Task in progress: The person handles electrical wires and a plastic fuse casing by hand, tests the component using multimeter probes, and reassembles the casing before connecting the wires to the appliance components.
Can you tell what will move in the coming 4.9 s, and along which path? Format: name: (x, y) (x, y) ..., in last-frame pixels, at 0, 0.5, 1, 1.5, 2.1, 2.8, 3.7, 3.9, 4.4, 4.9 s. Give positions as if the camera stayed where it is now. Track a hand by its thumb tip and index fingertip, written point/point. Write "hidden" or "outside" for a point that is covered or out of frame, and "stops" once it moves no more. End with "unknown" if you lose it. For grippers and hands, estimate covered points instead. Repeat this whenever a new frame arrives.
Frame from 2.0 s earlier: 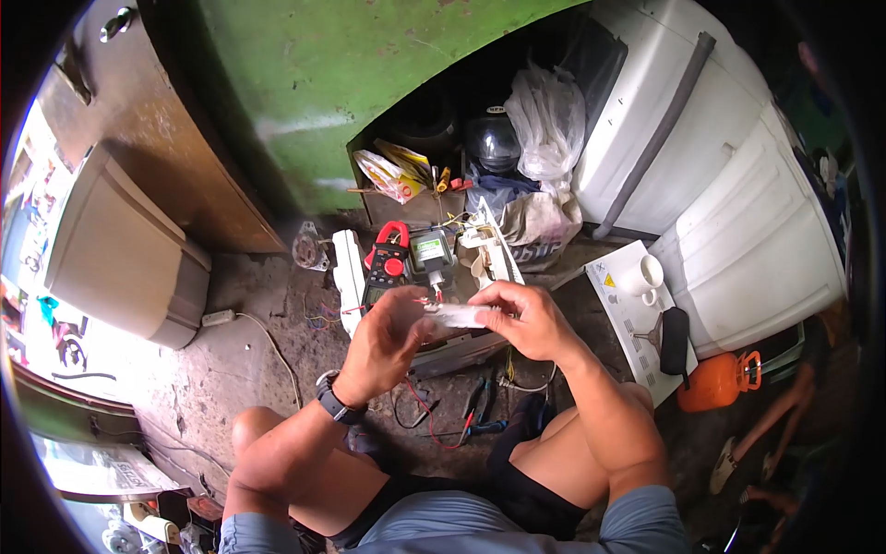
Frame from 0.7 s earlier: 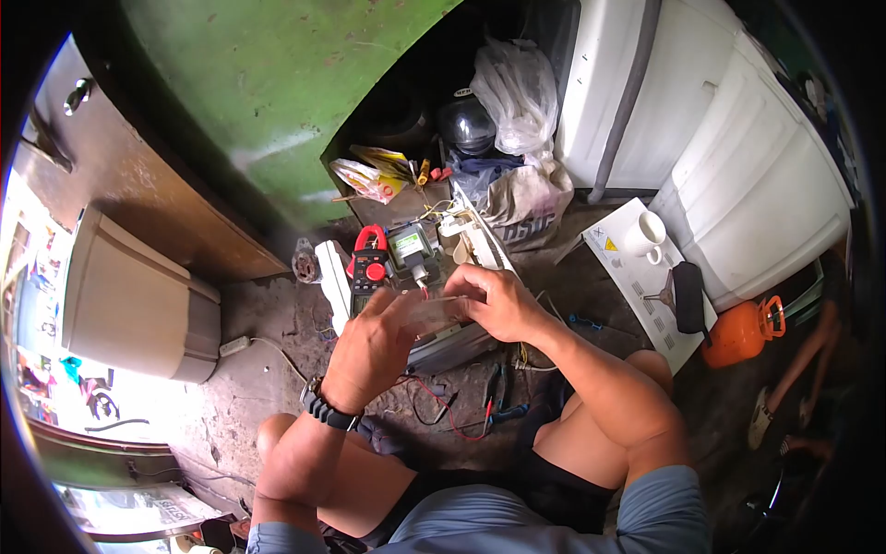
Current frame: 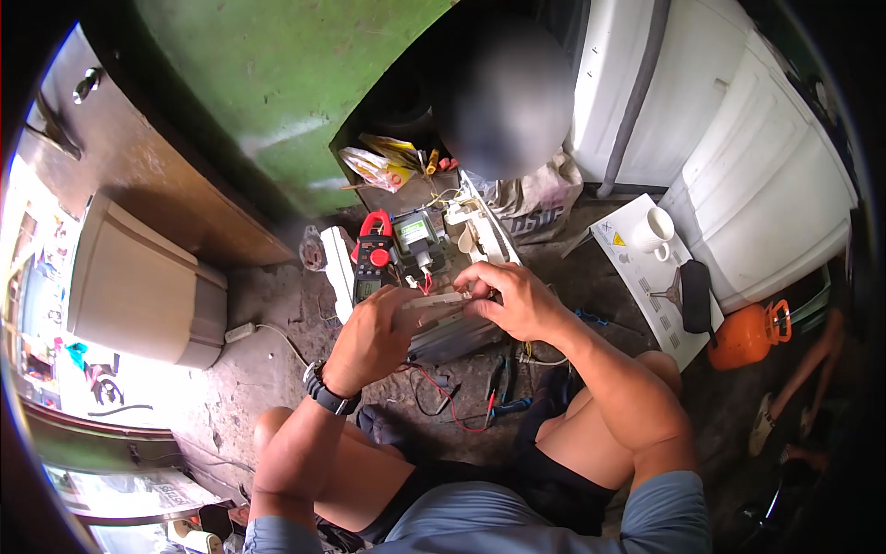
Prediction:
white plastic fuse casing with red wire: (433, 305) (439, 303) (438, 299) (437, 294) (442, 289) (440, 297) (447, 306) stops
left hand: (414, 313)/(417, 295) (417, 311)/(421, 293) (419, 305)/(423, 298) (411, 296)/(427, 294) (419, 299)/(429, 285) (435, 312)/(433, 295) (453, 311)/(451, 307) (452, 310)/(451, 306) (455, 311)/(453, 301) (438, 327)/(438, 290)
right hand: (469, 309)/(463, 282) (472, 308)/(472, 280) (474, 304)/(481, 279) (474, 296)/(480, 282) (475, 294)/(478, 271) (472, 295)/(476, 269) (470, 304)/(471, 291) (470, 305)/(471, 292) (470, 309)/(467, 295) (463, 308)/(463, 295)

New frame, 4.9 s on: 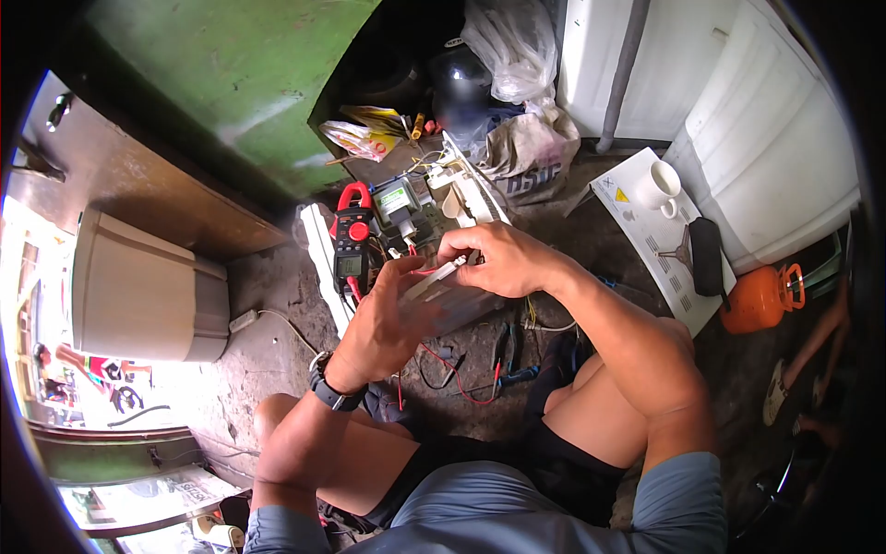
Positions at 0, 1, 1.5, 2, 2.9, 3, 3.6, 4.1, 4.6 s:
left hand: (423, 302)/(420, 262) (420, 287)/(419, 280) (419, 281)/(417, 277) (401, 302)/(401, 271) (399, 298)/(398, 280) (400, 290)/(398, 270) (397, 289)/(399, 262) (388, 301)/(406, 259) (404, 285)/(402, 277)
right hand: (449, 279)/(448, 265) (446, 279)/(449, 265) (447, 271)/(448, 258) (446, 269)/(440, 258) (445, 277)/(438, 263) (446, 275)/(440, 261) (448, 250)/(448, 259) (445, 266)/(450, 261) (459, 275)/(444, 258)

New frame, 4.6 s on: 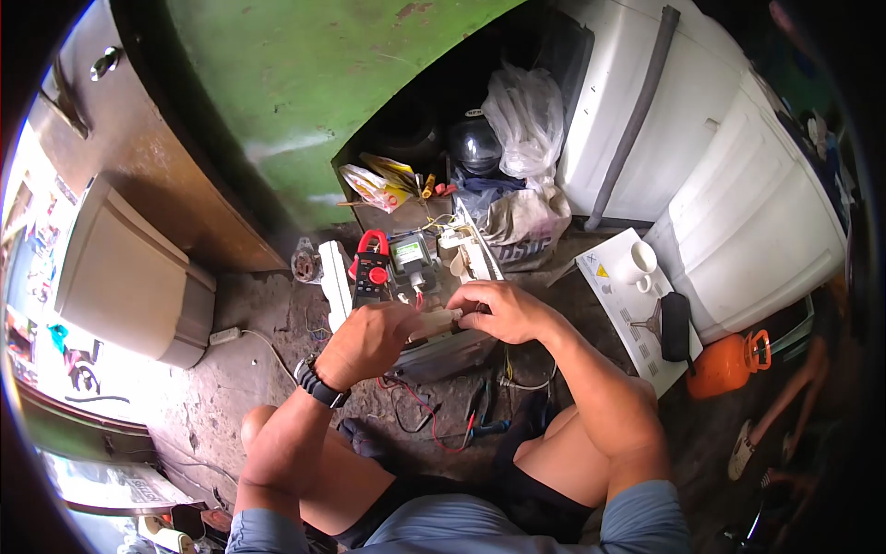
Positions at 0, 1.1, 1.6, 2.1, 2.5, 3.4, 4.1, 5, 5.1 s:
white plastic fuse casing with red wire: (435, 321) (442, 326) (436, 321) (439, 320) (433, 313) (456, 300) (457, 295) (477, 313) (478, 310)
left hand: (416, 325)/(413, 319) (421, 331)/(419, 323) (416, 324)/(408, 321) (425, 327)/(414, 325) (397, 327)/(403, 300) (414, 351)/(427, 325) (377, 285)/(376, 243) (425, 269)/(426, 265) (435, 271)/(436, 267)
right hand: (461, 324)/(451, 308) (450, 327)/(451, 317) (443, 328)/(450, 314) (439, 331)/(445, 317) (447, 319)/(454, 306) (468, 313)/(471, 297) (467, 313)/(462, 295) (464, 291)/(451, 271) (454, 284)/(441, 257)

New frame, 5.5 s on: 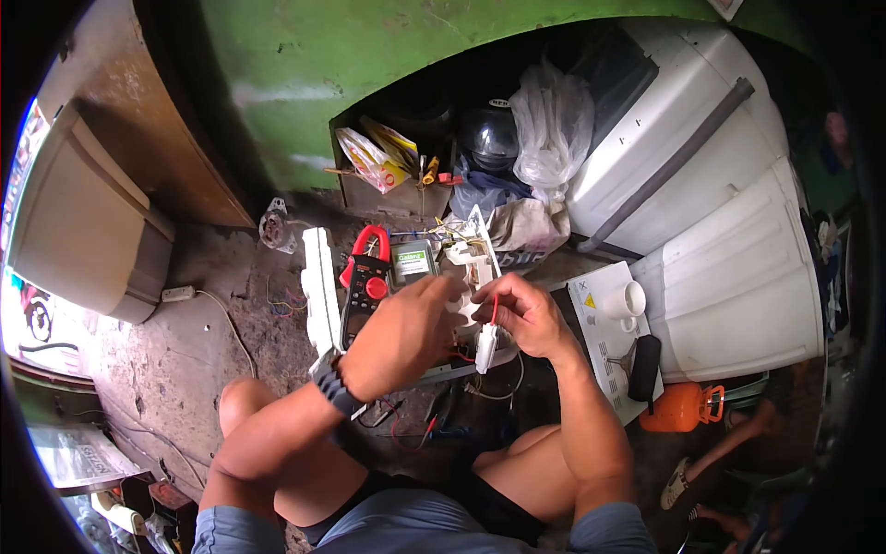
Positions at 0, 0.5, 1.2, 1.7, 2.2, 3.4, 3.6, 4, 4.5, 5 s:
white plastic fuse casing with red wire: (486, 348) (473, 330) (478, 285) (475, 326) (473, 330) hidden hidden hidden hidden hidden
left hand: (451, 321)/(455, 286) (471, 354)/(466, 306) (458, 317)/(466, 261) (456, 344)/(458, 325) (462, 319)/(471, 288) (444, 339)/(443, 322) (445, 340)/(442, 321) (457, 281)/(454, 270) (449, 308)/(440, 305) (452, 314)/(438, 319)
right hand: (481, 311)/(483, 301) (487, 291)/(493, 284) (508, 315)/(514, 305) (490, 309)/(483, 295) (484, 316)/(474, 302) (476, 378)/(458, 338) (479, 377)/(460, 333) (471, 364)/(457, 318) (473, 382)/(455, 345) (467, 384)/(459, 334)

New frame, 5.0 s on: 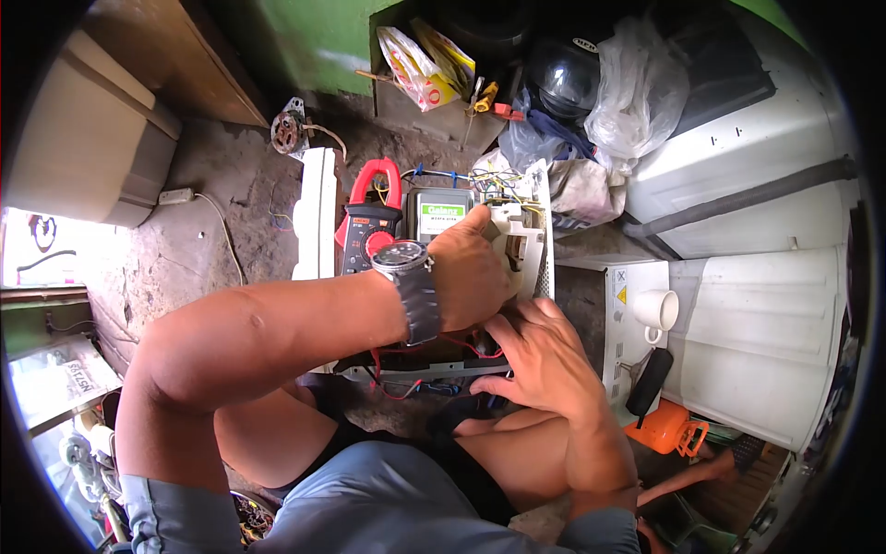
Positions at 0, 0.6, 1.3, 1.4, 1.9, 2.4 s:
left hand: (479, 294)/(460, 295) (484, 293)/(469, 295) (472, 294)/(464, 292) (485, 284)/(478, 283) (460, 309)/(476, 309) (480, 315)/(483, 319)
right hand: (476, 386)/(483, 324) (479, 370)/(486, 328) (476, 366)/(489, 343) (479, 364)/(488, 335) (482, 360)/(489, 332) (520, 369)/(518, 352)

